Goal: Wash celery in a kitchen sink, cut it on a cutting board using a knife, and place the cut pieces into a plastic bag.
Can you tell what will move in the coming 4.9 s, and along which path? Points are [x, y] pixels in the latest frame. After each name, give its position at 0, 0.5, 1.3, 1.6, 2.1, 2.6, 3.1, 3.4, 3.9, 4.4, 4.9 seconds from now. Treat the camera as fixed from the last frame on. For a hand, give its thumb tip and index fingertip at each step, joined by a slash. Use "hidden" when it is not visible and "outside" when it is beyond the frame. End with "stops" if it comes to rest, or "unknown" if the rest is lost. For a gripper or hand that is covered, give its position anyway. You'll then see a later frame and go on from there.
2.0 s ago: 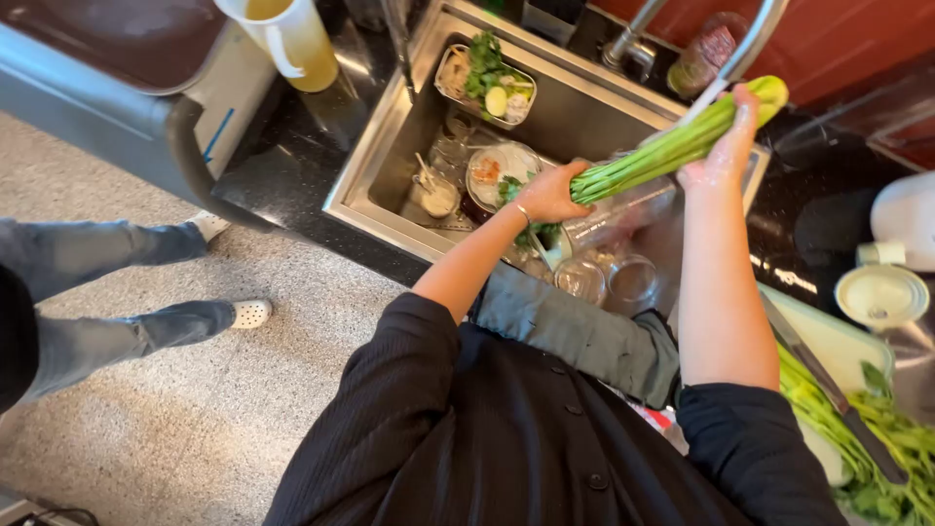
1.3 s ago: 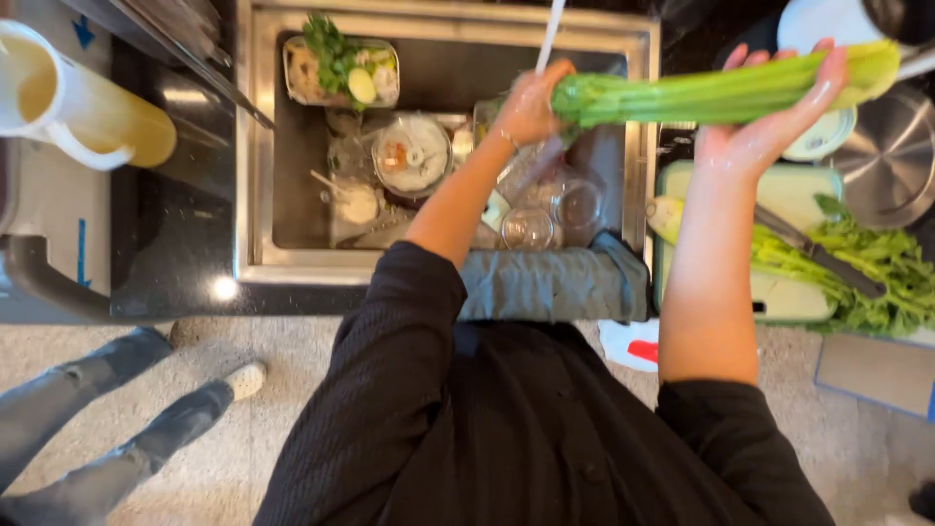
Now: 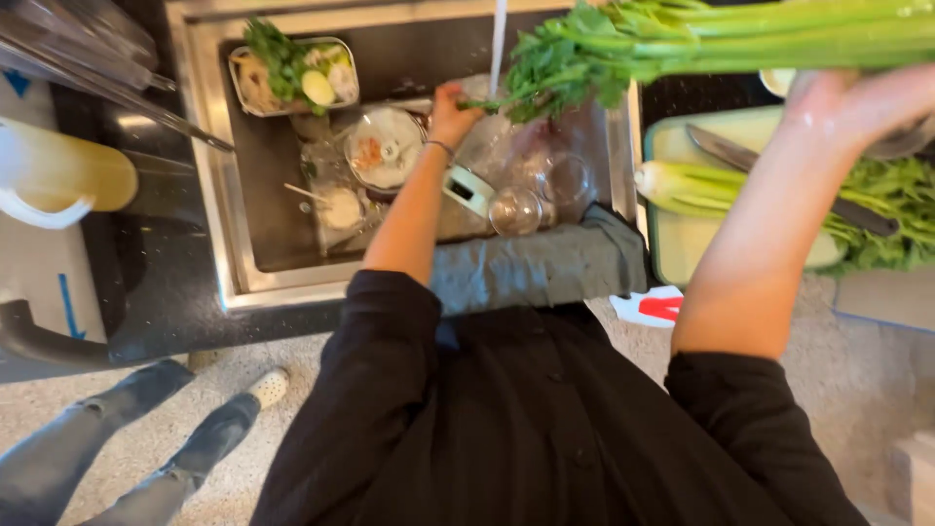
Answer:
leafy green celery bunch: [716, 39] [680, 26] [383, 121] [428, 123] [708, 92] [549, 75] [509, 104] [545, 106] [535, 121] [638, 33] [648, 89]
left hand: [483, 113]/[460, 86] [537, 84]/[535, 95] [264, 140]/[259, 125] [300, 147]/[312, 136] [514, 35]/[514, 80] [508, 124]/[495, 77] [497, 123]/[512, 110] [419, 18]/[445, 3] outside [604, 129]/[598, 64] [597, 131]/[598, 103]

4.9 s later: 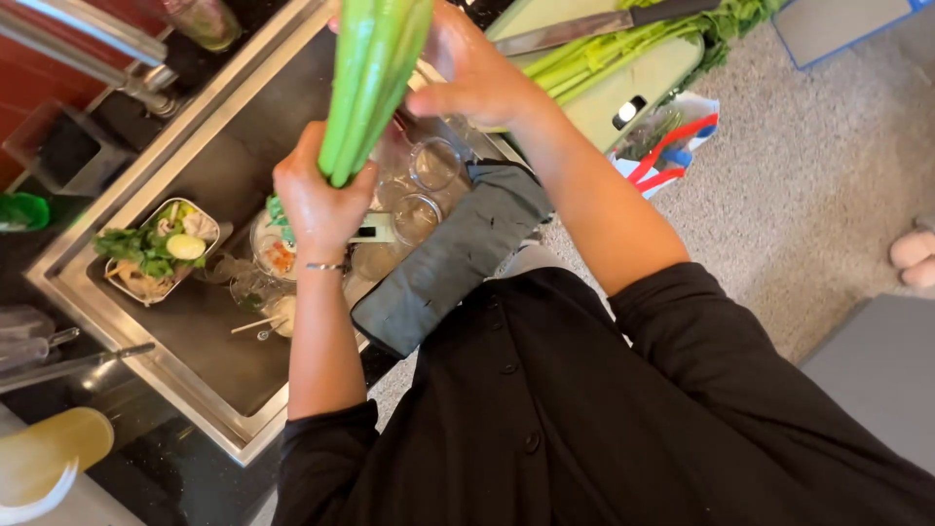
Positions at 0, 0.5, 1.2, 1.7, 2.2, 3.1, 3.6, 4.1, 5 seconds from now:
leafy green celery bunch: [355, 110] [424, 111] [580, 119] [573, 126] [582, 125] [582, 130] [583, 129] [580, 131] [571, 135]
black-handled kitchen knife: [606, 23] [606, 23] [587, 15] [643, 23] [703, 33] [712, 85] [701, 84] [710, 61] [657, 36]
left hand: [365, 156]/[344, 137] [440, 141]/[423, 121] [601, 134]/[587, 103] [614, 135]/[603, 96] [673, 83]/[642, 43] [670, 84]/[656, 58] [668, 84]/[651, 56] [669, 87]/[645, 54] [657, 110]/[641, 65]
right hand: [413, 86]/[371, 11] [623, 70]/outside [634, 27]/outside unknown

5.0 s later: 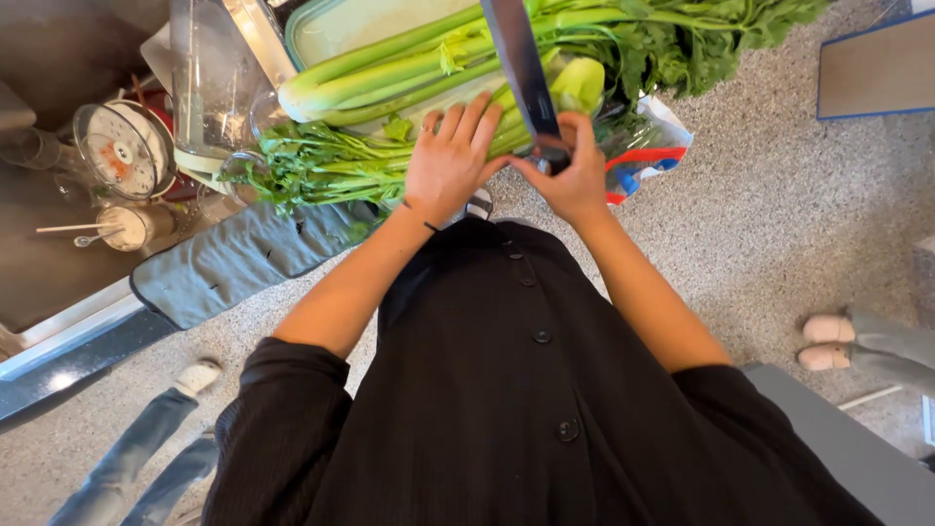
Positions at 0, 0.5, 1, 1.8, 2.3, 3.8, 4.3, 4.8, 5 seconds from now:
celery bunch with pale base: [533, 37] [533, 37] [533, 37] [533, 37] [480, 39] [509, 21] stops
black-handled kitchen knife: [526, 73] [490, 78] [448, 34] [452, 32] [463, 36] [557, 75] [576, 75] [526, 124] [530, 129]
left hand: [508, 162]/[494, 104] [491, 159]/[479, 103] [490, 161]/[456, 110] [430, 176]/[425, 120] [413, 108]/[395, 26] [488, 158]/[493, 93] [491, 146]/[470, 84] [494, 143]/[467, 87] [494, 143]/[470, 91]
right hand: [514, 158]/[560, 120] [494, 155]/[515, 115] [494, 153]/[501, 98] [472, 159]/[491, 95] [471, 166]/[506, 101] [528, 143]/[561, 85] [576, 159]/[590, 128] [559, 212]/[571, 193] [564, 217]/[577, 198]

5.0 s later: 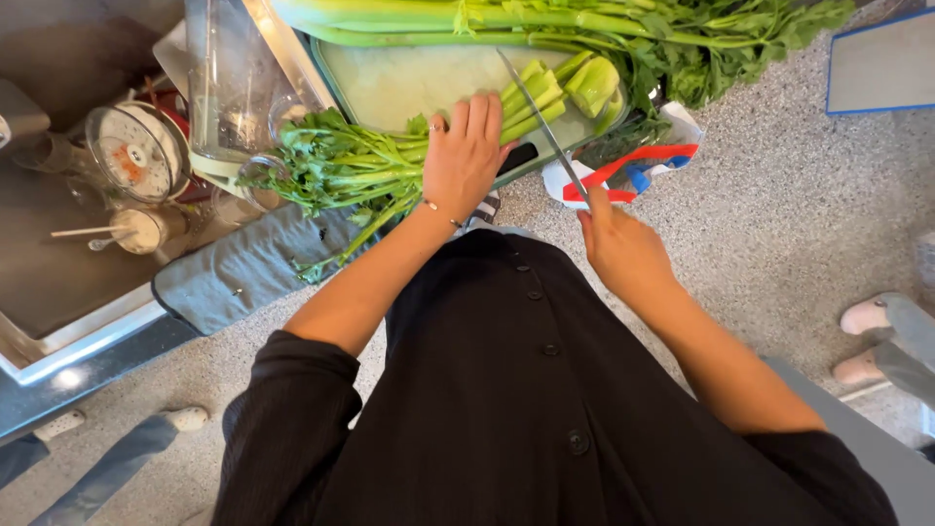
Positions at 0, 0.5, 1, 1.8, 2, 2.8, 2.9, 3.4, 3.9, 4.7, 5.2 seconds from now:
leafy green celery bunch: [409, 150] [409, 159] [397, 158] [393, 163] [386, 165] [376, 163] [375, 166] [358, 167] [352, 168] [341, 159] [345, 160]
black-handled kitchen knife: [548, 131] [544, 122] [523, 119] [507, 122] [513, 119] [488, 129] [485, 129] [467, 146] [455, 133] [427, 147] [428, 140]
left hand: [512, 145]/[489, 94] [508, 149]/[487, 92] [498, 154]/[475, 109] [489, 161]/[475, 119] [481, 164]/[469, 116] [470, 164]/[462, 147] [464, 168]/[460, 147] [457, 168]/[440, 165] [434, 183]/[437, 162] [417, 189]/[405, 171] [400, 188]/[408, 173]
right hand: [581, 219]/[594, 200] [591, 184]/[592, 158] [563, 207]/[574, 184] [545, 195]/[556, 173] [553, 187]/[562, 169] [518, 206]/[531, 186] [518, 199]/[531, 179] [511, 229]/[524, 214] [487, 207]/[500, 191] [461, 237]/[474, 221] [457, 213]/[472, 198]

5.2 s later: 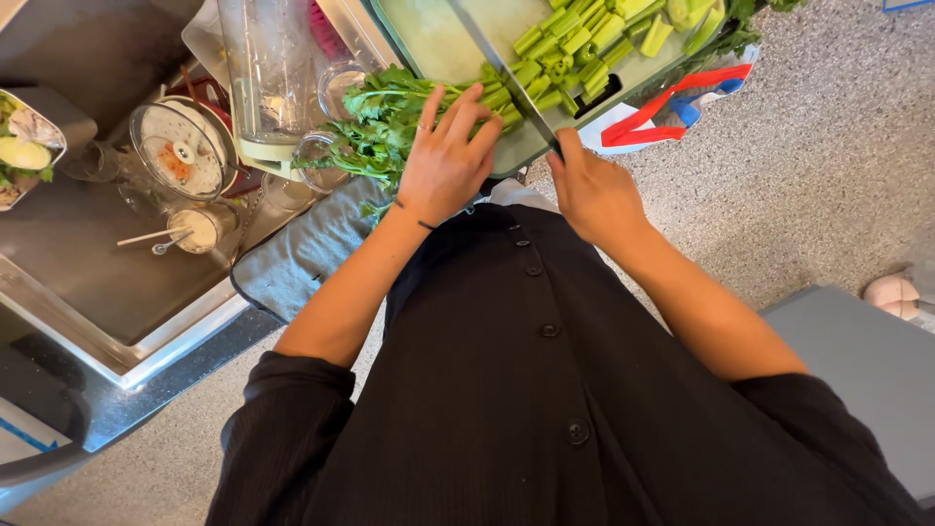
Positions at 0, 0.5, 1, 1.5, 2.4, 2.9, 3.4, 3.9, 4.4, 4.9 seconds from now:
leafy green celery bunch: [416, 123] [416, 127] [418, 126] [414, 127] [459, 121] [455, 117] [465, 125] [455, 127] [448, 131] [424, 137]
black-handled kitchen knife: [511, 85] [490, 31] [481, 11] outside outside outside outside [666, 0] [556, 37] [528, 116]
left hand: [486, 143]/[496, 125] [489, 150]/[493, 123] [491, 144]/[470, 87] [484, 148]/[474, 107] [529, 153]/[535, 95] [531, 131]/[543, 71] [545, 148]/[550, 84] [531, 154]/[542, 92] [507, 151]/[500, 91] [483, 149]/[469, 113]
right hand: [548, 162]/[563, 143] [504, 137]/[532, 71] [519, 136]/[536, 55] [543, 105]/[564, 19] [612, 73]/[645, 34] [600, 93]/[634, 25] [584, 104]/[635, 40] [588, 76]/outside [537, 142]/[582, 69] [570, 199]/[581, 172]

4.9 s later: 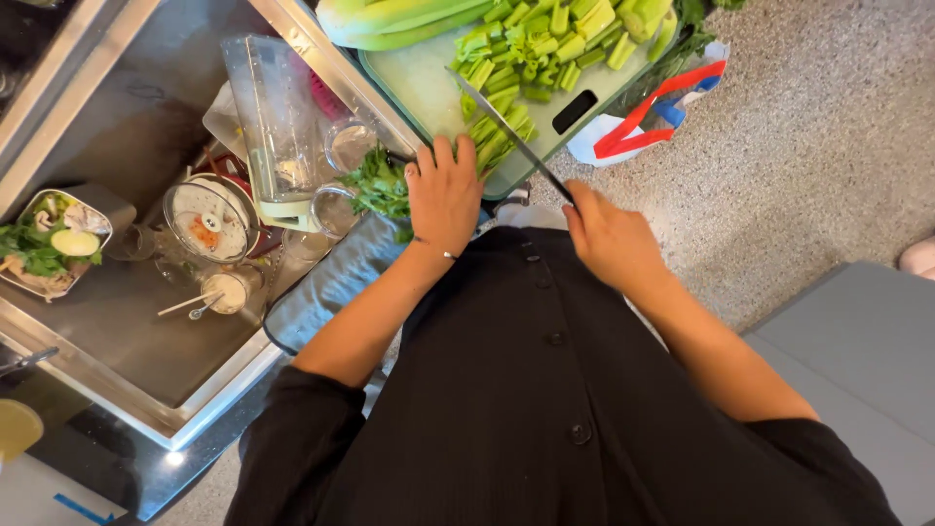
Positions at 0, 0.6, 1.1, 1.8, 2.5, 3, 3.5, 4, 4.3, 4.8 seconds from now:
leafy green celery bunch: [424, 172] [433, 175] [433, 174] [430, 179] [423, 180] [448, 170] [446, 176] [444, 173] [444, 175] [437, 177]
black-handled kitchen knife: [514, 139] [507, 133] [511, 94] [498, 134] [469, 116] [499, 74] [520, 103] [532, 111] [510, 140] [492, 130]
left hand: [478, 175]/[461, 145] [484, 173]/[463, 144] [499, 169]/[475, 143] [503, 184]/[466, 143] [496, 181]/[469, 145] [517, 172]/[491, 124] [521, 166]/[493, 119] [483, 180]/[469, 144] stops
right hand: [565, 207]/[571, 181] [562, 195]/[568, 177] [556, 158]/[567, 140] [557, 203]/[564, 184] [527, 168]/[537, 151] [532, 105]/[537, 88] [542, 160]/[543, 124] [545, 163]/[552, 128] [572, 201]/[576, 181] [551, 191]/[558, 170]

